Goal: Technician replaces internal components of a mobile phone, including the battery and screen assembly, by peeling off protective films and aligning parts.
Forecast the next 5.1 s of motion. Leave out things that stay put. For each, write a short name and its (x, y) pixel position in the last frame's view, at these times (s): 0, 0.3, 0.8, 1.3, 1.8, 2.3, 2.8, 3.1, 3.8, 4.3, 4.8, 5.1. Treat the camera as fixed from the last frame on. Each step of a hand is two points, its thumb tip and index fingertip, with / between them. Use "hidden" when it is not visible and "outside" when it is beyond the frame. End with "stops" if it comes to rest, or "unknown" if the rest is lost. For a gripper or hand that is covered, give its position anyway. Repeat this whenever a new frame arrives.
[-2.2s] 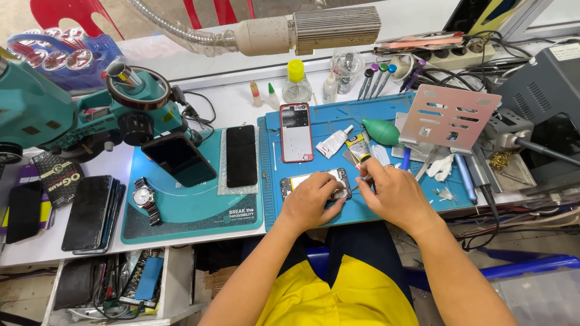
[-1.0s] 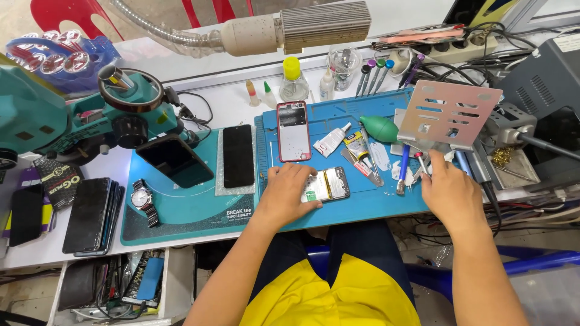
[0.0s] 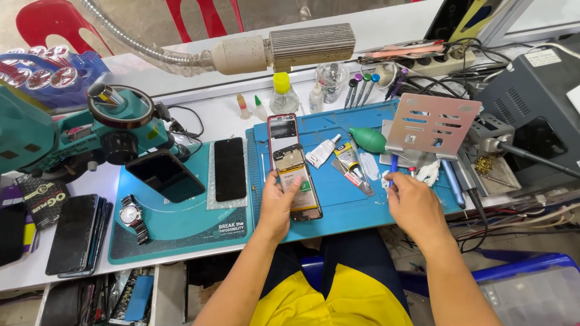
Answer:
opened phone with exposed battery: (297, 183) (307, 188) (308, 190) (310, 192) (311, 194) (309, 193) (310, 193) (310, 193) (311, 189) stops
flat metal pry tool with red and white label: (353, 177) (353, 177) (352, 173) (368, 163) (360, 154) (355, 156) (354, 155) (353, 156) (366, 171) hidden hidden hidden
small dark motherboard cover plate: (288, 158) (297, 164) (300, 164) (303, 167) (306, 166) (304, 167) (304, 167) (304, 166) hidden hidden hidden hidden
left hand: (299, 177)/(290, 169) (305, 182)/(295, 172) (308, 184)/(298, 172) (308, 186)/(300, 172) (307, 182)/(302, 173) (306, 181)/(302, 172) (306, 181)/(302, 172) (307, 181)/(302, 171) (307, 181)/(299, 172) stops
right hand: (391, 191)/(387, 180) (379, 186)/(376, 179) (364, 186)/(362, 185) (356, 175)/(360, 158) (339, 161)/(346, 157) (331, 162)/(339, 158) (331, 163)/(338, 156) (331, 163)/(339, 156) (355, 178)/(354, 182) (336, 262)/(334, 258) (326, 276)/(323, 267) (323, 280)/(324, 268)

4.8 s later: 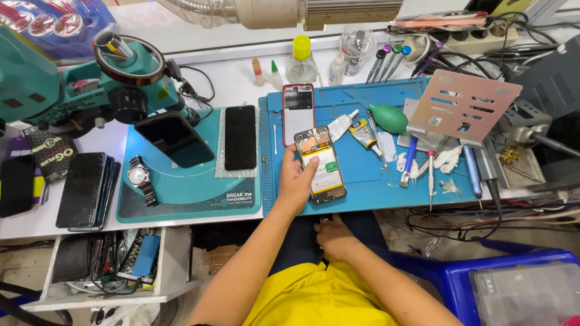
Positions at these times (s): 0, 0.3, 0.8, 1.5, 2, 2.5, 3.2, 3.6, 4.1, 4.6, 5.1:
flat metal pry tool with red and white label: hidden hidden hidden hidden hidden hidden (357, 283) (313, 252) (312, 254) hidden hidden
right hand: (324, 252)/(322, 243) (322, 256)/(324, 245) (322, 253)/(326, 251) (322, 255)/(318, 253) (318, 253)/(325, 251) (320, 250)/(322, 253) (349, 263)/(348, 255) (317, 241)/(317, 241) (317, 242)/(319, 242) (404, 240)/(401, 241) (402, 248)/(399, 252)

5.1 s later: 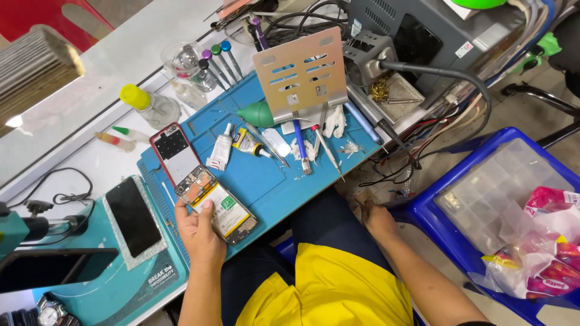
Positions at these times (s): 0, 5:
opened phone with exposed battery: (217, 206) (222, 191)
left hand: (207, 200)/(191, 191) (220, 190)/(202, 182)

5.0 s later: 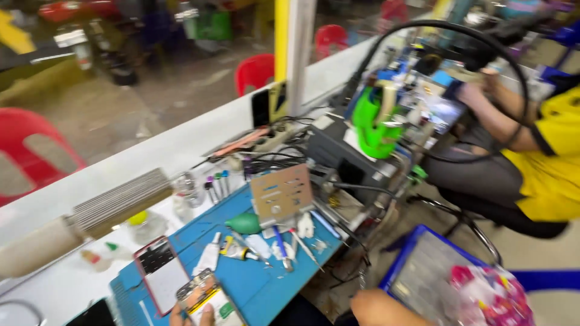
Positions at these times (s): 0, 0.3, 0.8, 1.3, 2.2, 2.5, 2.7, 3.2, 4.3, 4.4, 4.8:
opened phone with exposed battery: (212, 305) (220, 313) (208, 318) (210, 319) (214, 316) stops
flat metal pry tool with red and white label: hidden outside (203, 262) (218, 279) (212, 300) stops
small dark motherboard cover plate: hidden hidden (204, 250) (184, 263) stops
left hand: (212, 303)/(189, 298) (212, 306)/(192, 294) (204, 315)/(182, 304) (205, 313)/(182, 303) (209, 309)/(186, 296) stops

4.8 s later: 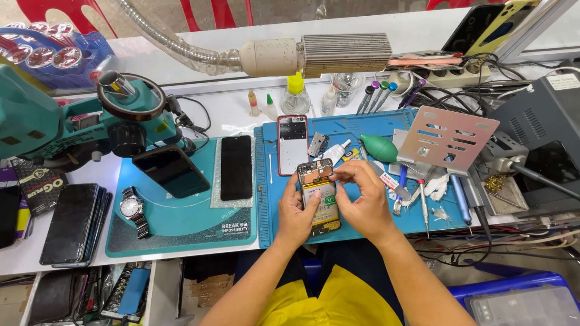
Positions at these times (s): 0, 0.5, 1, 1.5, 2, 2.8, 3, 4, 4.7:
opened phone with exposed battery: (319, 197) (319, 196) (321, 198) (323, 199) (323, 200) (322, 200) (323, 202) (325, 199) (331, 194)
left hand: (319, 193)/(304, 168) (320, 193)/(304, 167) (323, 195)/(308, 168) (322, 197)/(310, 172) (322, 198)/(311, 173) (325, 196)/(309, 169) (323, 199)/(310, 172) (325, 194)/(308, 168) (330, 188)/(319, 163)
right hand: (340, 184)/(335, 173) (344, 189)/(341, 171) (344, 185)/(342, 173) (339, 186)/(338, 177) (336, 187)/(336, 181) (336, 185)/(326, 185) (334, 187)/(324, 184) (349, 189)/(331, 178) (353, 190)/(345, 176)

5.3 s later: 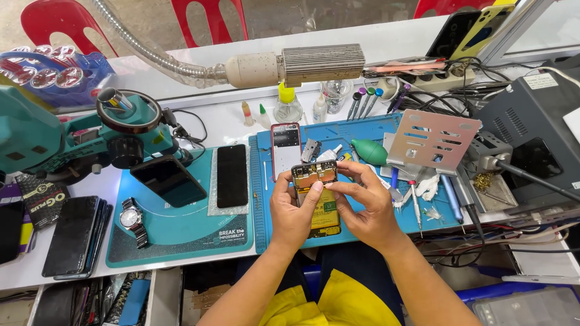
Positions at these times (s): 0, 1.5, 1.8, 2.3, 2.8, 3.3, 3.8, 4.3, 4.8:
opened phone with exposed battery: (317, 199) (321, 202) (316, 199) (307, 184) (271, 176) (290, 177) (304, 183) (298, 180) (301, 177)
flat metal pry tool with red and white label: (388, 187) (388, 187) (388, 187) (388, 187) (388, 187) (388, 178) (363, 176) (358, 180) (346, 186)
left hand: (320, 186)/(310, 174) (324, 187)/(323, 174) (315, 179)/(311, 167) (303, 177)/(290, 157) (267, 174)/(257, 164) (293, 177)/(278, 162) (304, 185)/(291, 165) (300, 183)/(285, 167) (308, 183)/(293, 163)
right hand: (338, 191)/(327, 186) (338, 189)/(336, 192) (346, 182)/(340, 179) (341, 191)/(340, 179) (403, 186)/(402, 182) (387, 192)/(386, 182) (357, 179)/(347, 183) (339, 175)/(345, 176) (331, 179)/(340, 186)

